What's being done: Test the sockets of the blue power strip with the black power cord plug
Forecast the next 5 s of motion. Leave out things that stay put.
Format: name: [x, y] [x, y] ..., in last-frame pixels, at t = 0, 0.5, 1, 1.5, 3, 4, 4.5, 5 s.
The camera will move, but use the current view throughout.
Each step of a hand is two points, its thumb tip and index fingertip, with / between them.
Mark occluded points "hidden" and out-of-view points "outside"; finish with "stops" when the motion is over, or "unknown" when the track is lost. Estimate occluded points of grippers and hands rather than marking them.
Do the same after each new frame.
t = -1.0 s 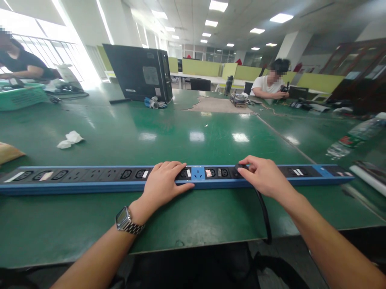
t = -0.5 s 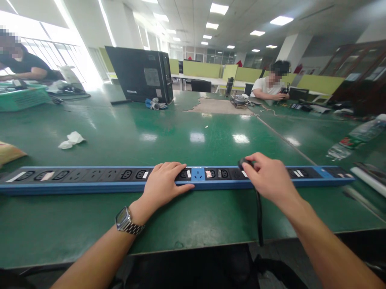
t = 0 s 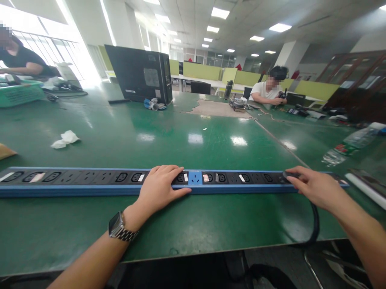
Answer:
black power cord plug: [289, 175] [251, 173] [144, 169] [149, 178] [217, 168] [270, 164] [284, 175] [245, 174]
left hand: [190, 188]/[184, 169] [210, 194]/[214, 167] [144, 178]/[149, 163] [147, 184]/[155, 173] [213, 175]/[219, 153] [189, 176]/[190, 173] [188, 176]/[190, 173] [198, 183]/[203, 166]
right hand: [285, 178]/[285, 175] [257, 177]/[256, 173] [229, 173]/[232, 171] [232, 177]/[231, 173] [227, 169]/[227, 164] [272, 165]/[275, 165] [287, 177]/[287, 176] [250, 176]/[251, 172]

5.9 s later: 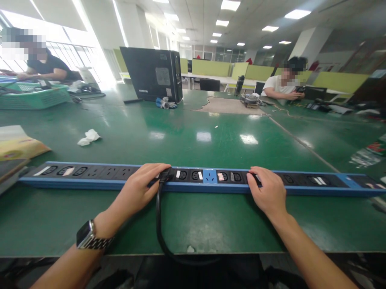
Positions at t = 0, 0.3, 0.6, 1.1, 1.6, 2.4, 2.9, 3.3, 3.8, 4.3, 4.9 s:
black power cord plug: [164, 174] [160, 166] [209, 172] [208, 173] [227, 169] [254, 175] [305, 177] [305, 176] [181, 164] [165, 174] [210, 173]
left hand: [163, 178]/[171, 167] [161, 172]/[164, 159] [203, 174]/[209, 165] [204, 174]/[211, 166] [223, 175]/[227, 156] [209, 174]/[207, 169] [209, 174]/[206, 170] [208, 173]/[207, 168] [178, 174]/[184, 160] [161, 175]/[169, 165] [207, 177]/[213, 169]
right hand: [250, 175]/[249, 173] [250, 175]/[248, 172] [251, 175]/[249, 173] [250, 175]/[248, 172] [247, 168]/[244, 163] [251, 173]/[252, 173] [304, 172]/[305, 172] [304, 173]/[304, 173] [236, 179]/[235, 166] [246, 174]/[245, 170] [246, 172]/[244, 169]

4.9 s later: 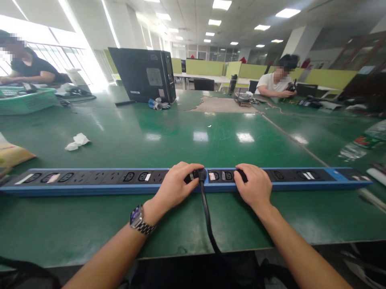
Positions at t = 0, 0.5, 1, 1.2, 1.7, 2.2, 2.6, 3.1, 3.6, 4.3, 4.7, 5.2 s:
black power cord plug: [201, 174] [204, 170] [245, 171] [245, 173] [296, 173] [239, 178] [147, 169] [152, 174] [154, 177] [200, 174] [201, 168] [263, 164]
left hand: [198, 178]/[204, 170] [195, 189]/[194, 170] [196, 189]/[193, 168] [196, 189]/[194, 169] [196, 189]/[193, 169] [208, 192]/[214, 169] [155, 175]/[155, 162] [156, 180]/[158, 168] [160, 181]/[161, 170] [203, 177]/[204, 169] [201, 174]/[203, 160] [208, 177]/[203, 158]
right hand: [238, 171]/[236, 168] [203, 166]/[202, 165] [244, 174]/[241, 171] [243, 172]/[240, 170] [298, 172]/[295, 168] [244, 183]/[240, 174] [225, 172]/[227, 165] [229, 174]/[229, 172] [230, 174]/[229, 172] [230, 174]/[229, 171] [233, 165]/[231, 165] [258, 164]/[258, 161]

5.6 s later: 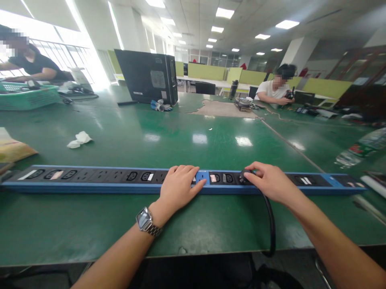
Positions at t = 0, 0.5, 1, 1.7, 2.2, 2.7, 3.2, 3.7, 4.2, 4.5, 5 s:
black power cord plug: [245, 176] [248, 176] [243, 176] [293, 176] [291, 177] [281, 170] [153, 169] [154, 174] [201, 174] [202, 174] [237, 168]
left hand: [205, 180]/[200, 169] [204, 179]/[200, 169] [204, 179]/[200, 169] [204, 179]/[200, 169] [204, 179]/[200, 169] [205, 179]/[202, 159] [163, 173]/[162, 157] [161, 179]/[162, 168] [199, 178]/[199, 169] [198, 189]/[197, 169] [193, 192]/[190, 169]
right hand: [245, 172]/[244, 173] [245, 174]/[246, 173] [241, 175]/[242, 174] [294, 175]/[292, 173] [292, 177]/[290, 175] [277, 171]/[277, 168] [220, 175]/[224, 166] [230, 178]/[231, 174] [212, 167]/[214, 165] [200, 174]/[203, 173] [237, 165]/[235, 165]

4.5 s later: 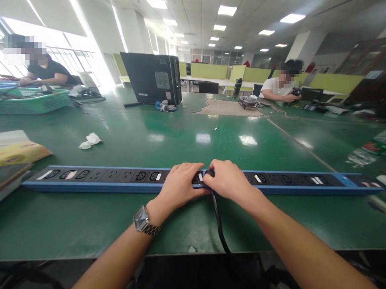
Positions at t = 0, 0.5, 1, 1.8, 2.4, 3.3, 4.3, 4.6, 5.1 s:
black power cord plug: [209, 173] [244, 167] [252, 175] [304, 174] [263, 172] [165, 175] [214, 174] [242, 201] [257, 175]
left hand: [205, 188]/[204, 168] [200, 191]/[197, 169] [200, 191]/[197, 169] [200, 190]/[196, 168] [209, 191]/[208, 165] [172, 180]/[171, 170] [217, 178]/[218, 163] [244, 209]/[248, 181] [223, 188]/[221, 173]
right hand: [207, 174]/[210, 172] [245, 164]/[242, 164] [251, 174]/[248, 173] [306, 177]/[303, 173] [265, 174]/[264, 170] [242, 175]/[243, 172] [240, 177]/[241, 170] [244, 199]/[241, 193] [254, 171]/[256, 176]

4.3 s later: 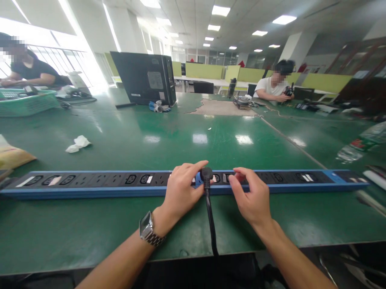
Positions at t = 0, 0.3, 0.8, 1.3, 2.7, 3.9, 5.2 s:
black power cord plug: [206, 174] [234, 201] [250, 175] [256, 166] [174, 170] [200, 171] [247, 175]
left hand: [210, 179]/[211, 164] [236, 209]/[239, 181] [216, 188]/[214, 173] [216, 188]/[215, 173] [175, 176]/[176, 164] [204, 176]/[204, 166] [206, 180]/[205, 168]
right hand: [232, 177]/[233, 170] [236, 199]/[234, 193] [247, 171]/[249, 175] [258, 163]/[258, 164] [239, 175]/[240, 171] [244, 176]/[243, 172] [251, 172]/[247, 171]

